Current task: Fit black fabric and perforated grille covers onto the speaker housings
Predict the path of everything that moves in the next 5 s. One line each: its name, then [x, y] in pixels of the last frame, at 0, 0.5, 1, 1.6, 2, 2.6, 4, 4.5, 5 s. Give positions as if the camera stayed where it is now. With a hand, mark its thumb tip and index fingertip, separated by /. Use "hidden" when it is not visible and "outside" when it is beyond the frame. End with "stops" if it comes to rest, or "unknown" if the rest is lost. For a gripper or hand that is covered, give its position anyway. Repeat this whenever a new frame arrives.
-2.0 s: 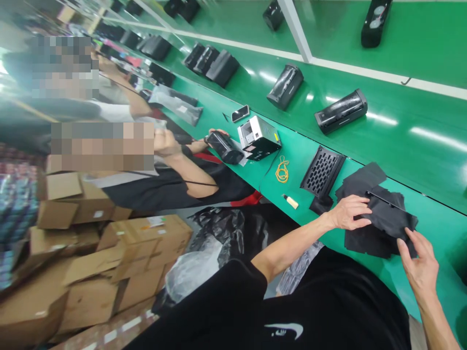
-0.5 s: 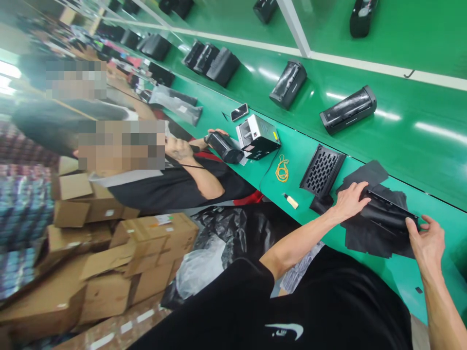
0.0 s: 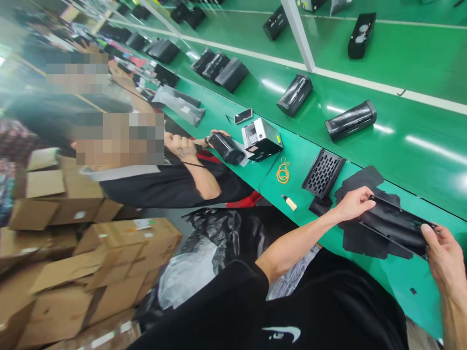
black perforated grille cover: [396, 224] [401, 254] [403, 264] [407, 268] [404, 263] [363, 204] [359, 192] [383, 209] [377, 230]
black fabric sheet: [394, 227] [399, 243] [400, 250] [403, 254] [400, 252] [377, 203] [369, 192] [401, 198] hidden
left hand: [376, 204]/[372, 201] [383, 215]/[377, 212] [383, 223]/[378, 218] [385, 229]/[380, 219] [378, 222]/[379, 214] [356, 206]/[383, 193] [347, 179]/[389, 186] [389, 192]/[415, 196] [402, 202]/[412, 187]
right hand: [421, 225]/[426, 228] [430, 256]/[443, 253] [434, 258]/[444, 265] [436, 262]/[444, 267] unknown

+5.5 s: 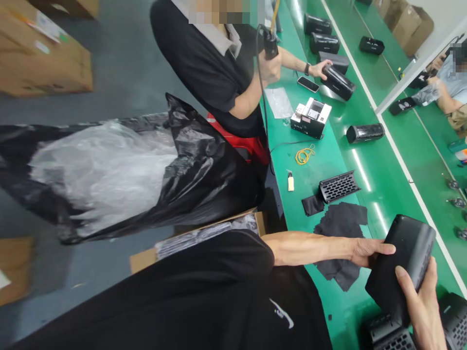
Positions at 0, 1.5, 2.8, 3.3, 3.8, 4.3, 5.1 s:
black perforated grille cover: hidden hidden [431, 250] [444, 266] stops
black speaker housing: [401, 264] [416, 272] [429, 251] [441, 265] stops
fabric-lined black grille cover: hidden [346, 317] [346, 317] [343, 317] [354, 309] [349, 298] [357, 303]
left hand: [395, 255]/[402, 260] [373, 241]/[386, 217] [362, 244]/[356, 240] [349, 267]/[345, 266] [367, 276]/[369, 266] unknown
right hand: [398, 261]/[429, 258] [392, 299]/[422, 290] [420, 262]/[409, 266] [339, 338]/outside [367, 341]/[365, 346] [368, 319]/[367, 318] [373, 324]/[370, 321]

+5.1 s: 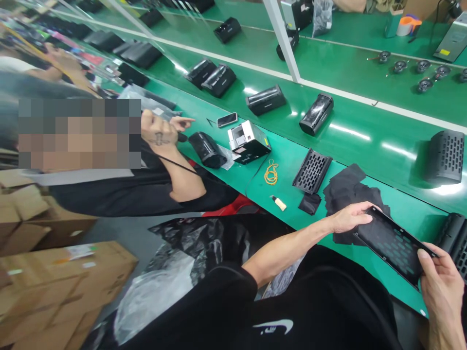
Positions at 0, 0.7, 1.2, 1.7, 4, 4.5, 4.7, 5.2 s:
fabric-lined black grille cover: [394, 245] [393, 243] [389, 241] [370, 243] [346, 210] [344, 206] [345, 205] [351, 204]
black speaker housing: hidden hidden hidden hidden [431, 260] [417, 244] [410, 246] [402, 251]
right hand: [419, 250]/[422, 245] [419, 247]/[421, 243] [421, 248]/[422, 242] [412, 249]/[401, 244] [440, 281]/[443, 256] [422, 259]/[423, 240] [419, 261]/[417, 245] [411, 263]/[416, 250]

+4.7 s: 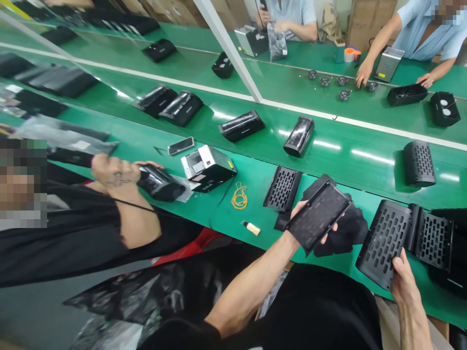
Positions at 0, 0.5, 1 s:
fabric-lined black grille cover: [319, 217] [325, 215] [335, 221]
black speaker housing: [384, 243] [378, 250] [379, 270]
left hand: [311, 200]/[340, 210] [320, 202]/[347, 215] [332, 205]/[357, 226]
right hand: [392, 256]/[390, 240] [386, 260]/[390, 245] [378, 275]/[396, 270]

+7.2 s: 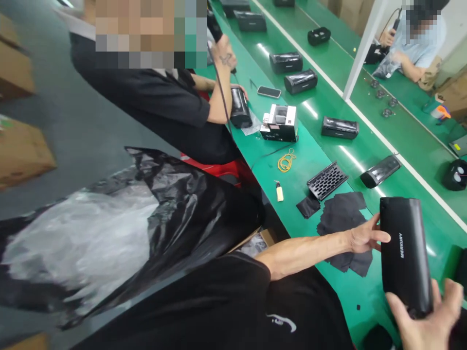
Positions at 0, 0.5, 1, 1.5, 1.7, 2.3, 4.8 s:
black speaker housing: [405, 256] [393, 261] [400, 253] [380, 272] [385, 276] [360, 280] [452, 222]
black perforated grille cover: hidden [445, 322] [445, 322] hidden hidden hidden [422, 314]
left hand: [392, 242]/[397, 218] [373, 224]/[386, 210] unknown
right hand: [395, 276]/[447, 266] [391, 296]/[411, 283] [377, 271]/[411, 249] [375, 299]/[407, 273] [381, 306]/[404, 290] [379, 296]/[368, 288] [414, 325]/[414, 333]

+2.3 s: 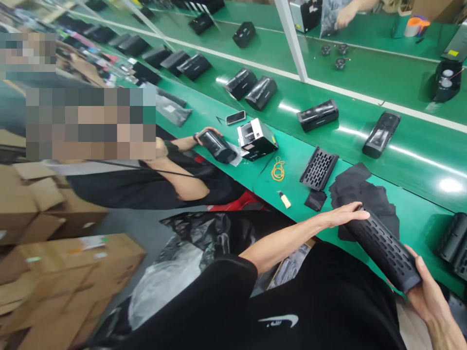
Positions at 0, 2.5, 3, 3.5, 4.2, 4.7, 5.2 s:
black speaker housing: [383, 247] [455, 149] [455, 149] hidden hidden hidden hidden
black perforated grille cover: hidden outside outside [428, 234] [366, 202] stops
black fabric sheet: hidden hidden hidden hidden [363, 233] [371, 239] [374, 238]
left hand: [368, 216]/[365, 204] [350, 195]/[357, 199] [359, 200]/[363, 206] [366, 194]/[365, 194] [356, 215]/[359, 209] [369, 240]/[367, 235] [359, 225]/[351, 228]
right hand: [412, 253]/[403, 248] outside outside unknown

